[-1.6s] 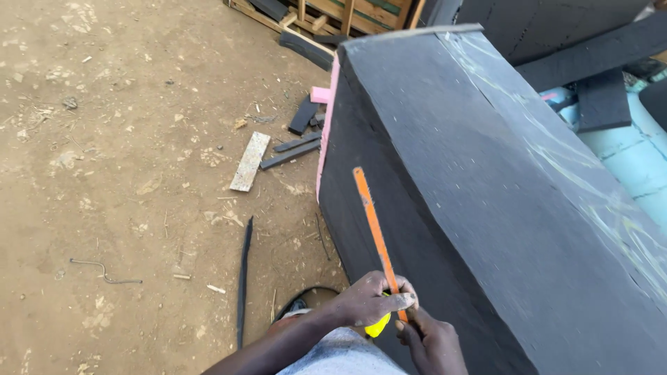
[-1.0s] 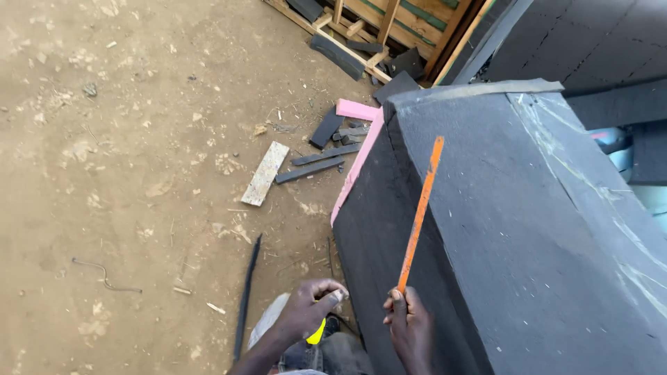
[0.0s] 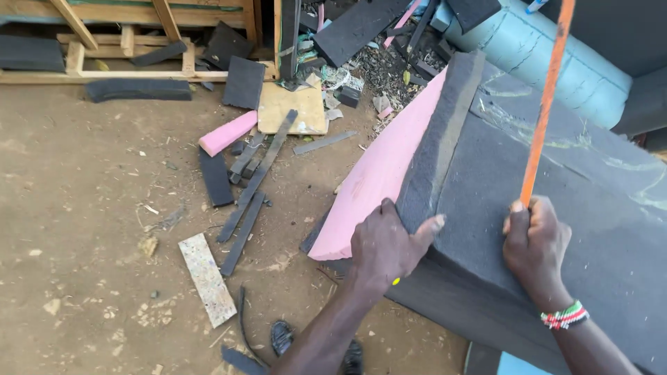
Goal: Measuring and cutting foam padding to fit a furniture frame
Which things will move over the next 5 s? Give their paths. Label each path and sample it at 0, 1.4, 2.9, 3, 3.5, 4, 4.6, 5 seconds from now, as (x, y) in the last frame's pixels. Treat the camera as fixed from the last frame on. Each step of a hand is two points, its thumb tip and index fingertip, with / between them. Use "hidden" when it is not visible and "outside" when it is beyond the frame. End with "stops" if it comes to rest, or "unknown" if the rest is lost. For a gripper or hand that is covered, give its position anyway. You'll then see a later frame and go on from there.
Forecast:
orange hacksaw blade: (547, 102) (457, 239) (344, 232) (348, 245) (347, 243) (346, 245) (343, 237) (345, 246)
yellow tape measure: (396, 280) (328, 282) hidden hidden hidden hidden hidden hidden
left hand: (441, 213)/(386, 202) (340, 251)/(342, 234) (331, 255)/(326, 250) (333, 255)/(328, 249) (331, 250)/(330, 249) stops
right hand: (520, 204)/(517, 220) (419, 287)/(412, 296) (350, 276)/(348, 279) stops

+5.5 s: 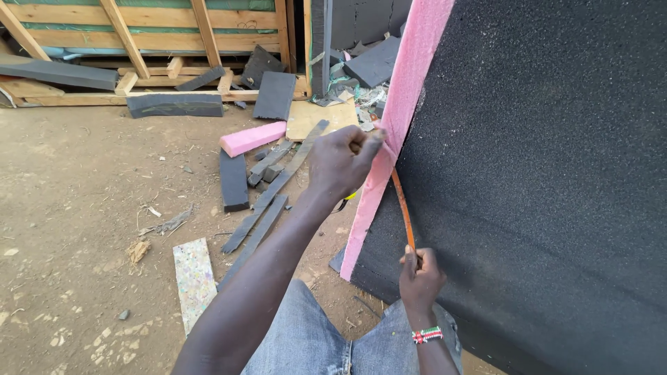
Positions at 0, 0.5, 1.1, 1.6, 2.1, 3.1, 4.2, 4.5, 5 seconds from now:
orange hacksaw blade: (399, 190) (385, 149) (387, 165) (384, 167) (385, 183) (383, 206) (386, 235) (366, 197) (360, 194)
yellow tape measure: (351, 195) (349, 194) (350, 200) (348, 204) (344, 209) (333, 222) (318, 233) (311, 238) (308, 239)
thin pink foam strip: hidden (380, 155) (383, 157) (380, 166) (377, 171) (369, 183) (357, 191) (352, 193) (350, 195)
left hand: (385, 132)/(370, 152) (371, 144)/(372, 157) (385, 152)/(376, 175) (366, 160)/(375, 177) (365, 162)/(374, 181) (355, 175)/(363, 187) (339, 184)/(344, 205) (332, 189)/(338, 209) (333, 190)/(340, 203)
right hand: (409, 247)/(408, 257) (408, 228)/(403, 237) (408, 236)/(404, 245) (404, 238)/(403, 248) (402, 245)/(402, 257) (406, 263)/(405, 273) (402, 283)/(404, 296) (392, 256)/(395, 266) (389, 254)/(386, 262)

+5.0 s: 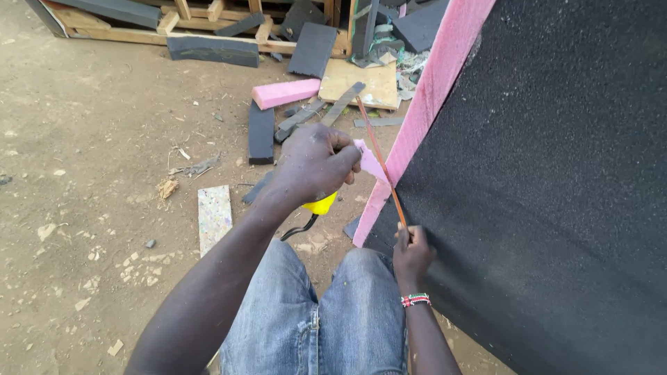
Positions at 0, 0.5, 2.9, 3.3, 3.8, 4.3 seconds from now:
yellow tape measure: (320, 202) (317, 204) outside hidden hidden hidden
black foam-covered sofa frame: (547, 174) (547, 174) (547, 174) hidden outside outside

